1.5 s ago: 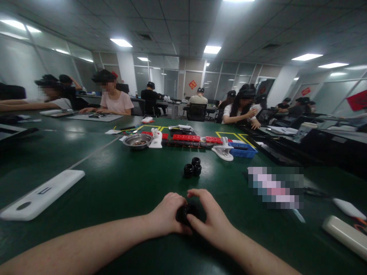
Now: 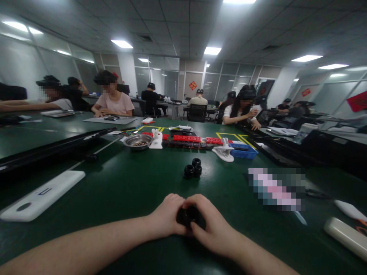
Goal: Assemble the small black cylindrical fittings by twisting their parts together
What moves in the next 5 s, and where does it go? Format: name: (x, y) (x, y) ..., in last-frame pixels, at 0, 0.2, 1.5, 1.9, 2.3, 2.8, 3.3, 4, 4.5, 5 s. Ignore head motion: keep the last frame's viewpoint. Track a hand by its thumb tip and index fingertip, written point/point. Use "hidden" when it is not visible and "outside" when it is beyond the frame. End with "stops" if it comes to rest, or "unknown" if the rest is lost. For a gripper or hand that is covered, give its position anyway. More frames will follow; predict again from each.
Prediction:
right hand: (196, 225)/(185, 206) (194, 222)/(187, 197) (197, 225)/(185, 196) (195, 223)/(188, 194) (199, 225)/(186, 196) (196, 218)/(189, 194) (192, 221)/(189, 192) (199, 228)/(183, 203) (196, 222)/(185, 200) (194, 222)/(185, 204)

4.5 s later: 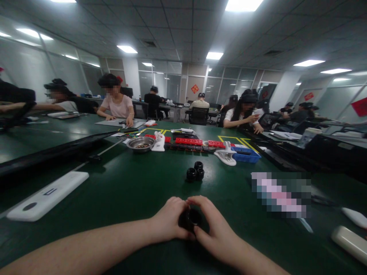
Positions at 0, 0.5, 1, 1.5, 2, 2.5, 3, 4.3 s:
right hand: (199, 227)/(188, 203) (197, 227)/(188, 208) (196, 225)/(191, 199) (198, 226)/(190, 197) (197, 222)/(192, 195) (194, 222)/(191, 198) (195, 219)/(192, 199) (200, 225)/(189, 204)

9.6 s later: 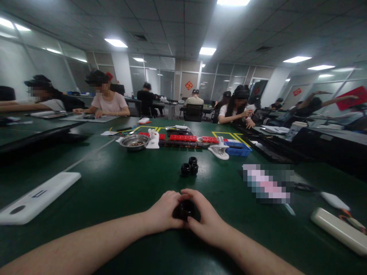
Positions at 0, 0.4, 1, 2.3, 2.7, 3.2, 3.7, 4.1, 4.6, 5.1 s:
left hand: (186, 226)/(188, 203) (187, 226)/(184, 209) (187, 226)/(188, 205) (187, 224)/(186, 207) (185, 223)/(186, 208) (188, 226)/(184, 210) (188, 226)/(183, 210) (189, 225)/(183, 210) (189, 225)/(184, 209) (187, 226)/(187, 207)
right hand: (191, 220)/(181, 192) (187, 213)/(185, 192) (188, 217)/(181, 192) (188, 216)/(182, 194) (191, 218)/(182, 201) (188, 213)/(186, 196) (185, 216)/(186, 195) (185, 216)/(187, 190) (186, 216)/(187, 190) (189, 216)/(184, 191)

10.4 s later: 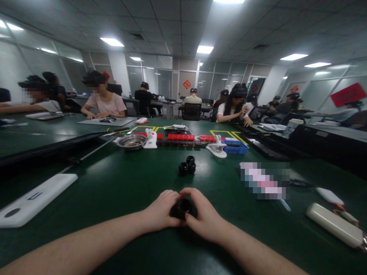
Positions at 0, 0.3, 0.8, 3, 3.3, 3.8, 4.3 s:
right hand: (188, 214)/(180, 195) (182, 212)/(183, 192) (183, 209)/(184, 190) (189, 196)/(188, 182) (181, 210)/(186, 194) stops

